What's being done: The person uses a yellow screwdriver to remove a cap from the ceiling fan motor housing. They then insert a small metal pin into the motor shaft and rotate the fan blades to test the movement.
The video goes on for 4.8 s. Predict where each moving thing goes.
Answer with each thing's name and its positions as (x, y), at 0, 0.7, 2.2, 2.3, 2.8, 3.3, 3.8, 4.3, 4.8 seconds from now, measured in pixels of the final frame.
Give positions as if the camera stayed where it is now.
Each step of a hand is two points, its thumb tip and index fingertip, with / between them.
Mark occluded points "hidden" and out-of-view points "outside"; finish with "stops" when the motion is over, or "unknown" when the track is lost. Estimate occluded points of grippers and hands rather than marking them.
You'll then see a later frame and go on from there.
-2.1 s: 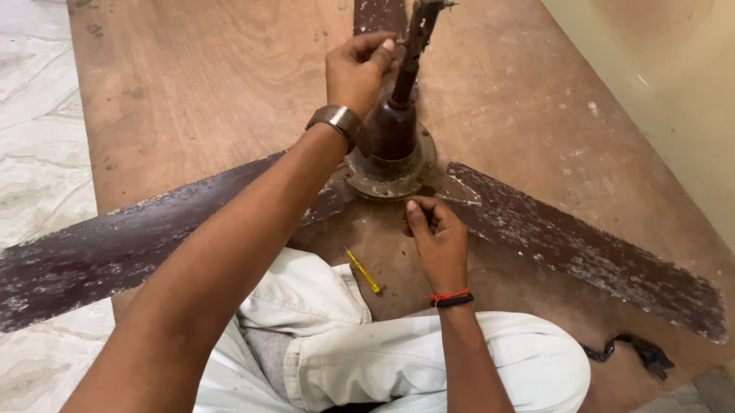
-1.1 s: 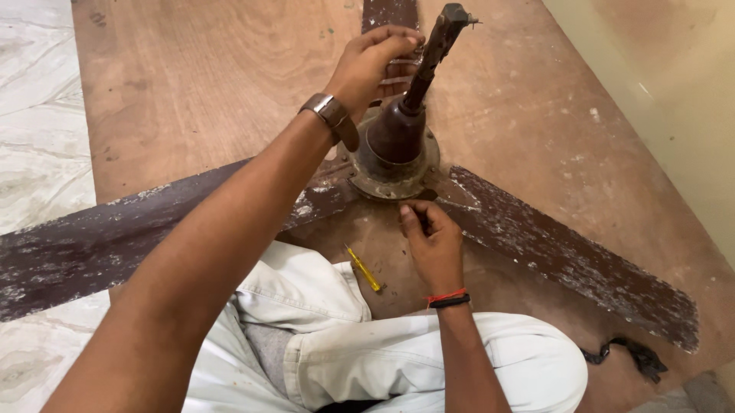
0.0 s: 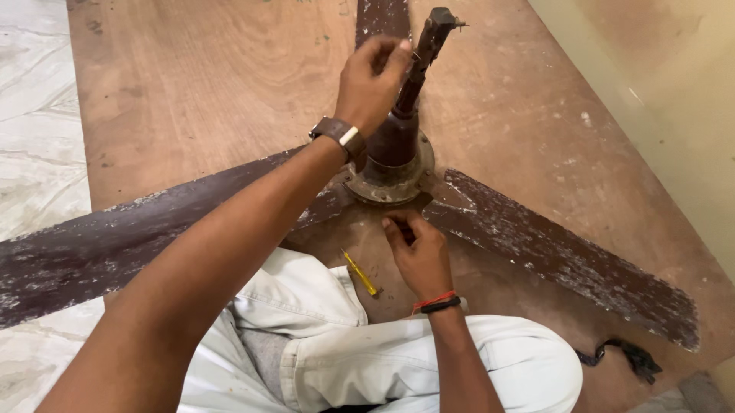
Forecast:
yellow screwdriver: (361, 274) (361, 274) (361, 274) (361, 274) (361, 274) (361, 274) (361, 274) (361, 274) (347, 264)
left hand: (408, 47)/(406, 44) (424, 64)/(414, 56) (426, 66)/(411, 56) (424, 69)/(413, 58) (425, 86)/(421, 66) (419, 91)/(413, 62) (419, 86)/(408, 52) (355, 243)/(355, 230) (345, 246)/(346, 238)
right hand: (386, 222)/(388, 217) (384, 225)/(387, 221) (382, 234)/(386, 226) (382, 235)/(385, 226) (380, 236)/(385, 226) (377, 238)/(383, 230) (377, 240)/(382, 231) (366, 257)/(374, 252) (362, 277)/(366, 264)

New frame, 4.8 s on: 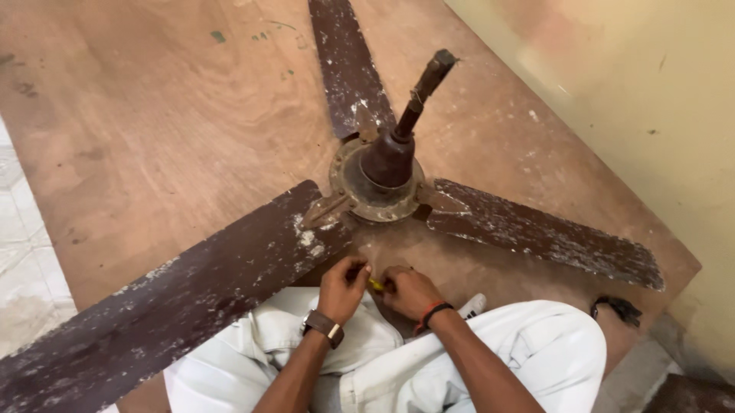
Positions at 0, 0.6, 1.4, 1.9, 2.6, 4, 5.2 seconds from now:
brown three-blade ceiling fan: (380, 178) (380, 178) (377, 182) (377, 178) (384, 173) (391, 180) (409, 177)
yellow screwdriver: (376, 285) (406, 250) (479, 268) (482, 265) (487, 261) (491, 250) (471, 191)
left hand: (368, 269)/(365, 261) (363, 267)/(361, 258) (329, 259)/(332, 260) (290, 256)/(304, 259) (290, 254)/(295, 252) (306, 255)/(289, 249) (330, 222)/(306, 203)
right hand: (387, 294)/(385, 281) (407, 266)/(414, 253) (478, 249)/(473, 252) (476, 242)/(474, 247) (488, 237)/(482, 234) (493, 225)/(489, 217) (469, 202)/(469, 192)

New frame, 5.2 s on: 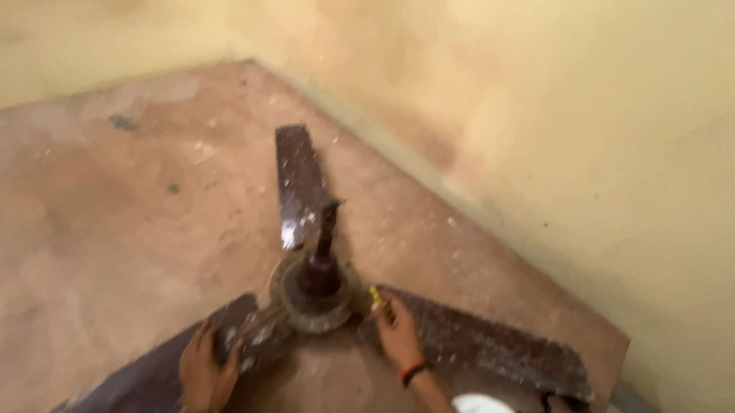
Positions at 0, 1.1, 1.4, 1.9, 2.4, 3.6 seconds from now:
brown three-blade ceiling fan: (316, 291) (311, 286) (306, 284) (297, 283) stops
yellow screwdriver: (379, 301) (363, 333) (352, 333) (349, 327) (357, 302) (339, 302)
left hand: (237, 343)/(214, 324) (247, 344)/(229, 327) (266, 331)/(252, 304) (276, 338)/(260, 293) (271, 337)/(260, 298) (280, 339)/(263, 298)
right hand: (379, 311)/(381, 299) (360, 339)/(362, 324) (348, 341)/(354, 328) (343, 330)/(350, 320) (359, 300)/(363, 294) (338, 303)/(345, 289)

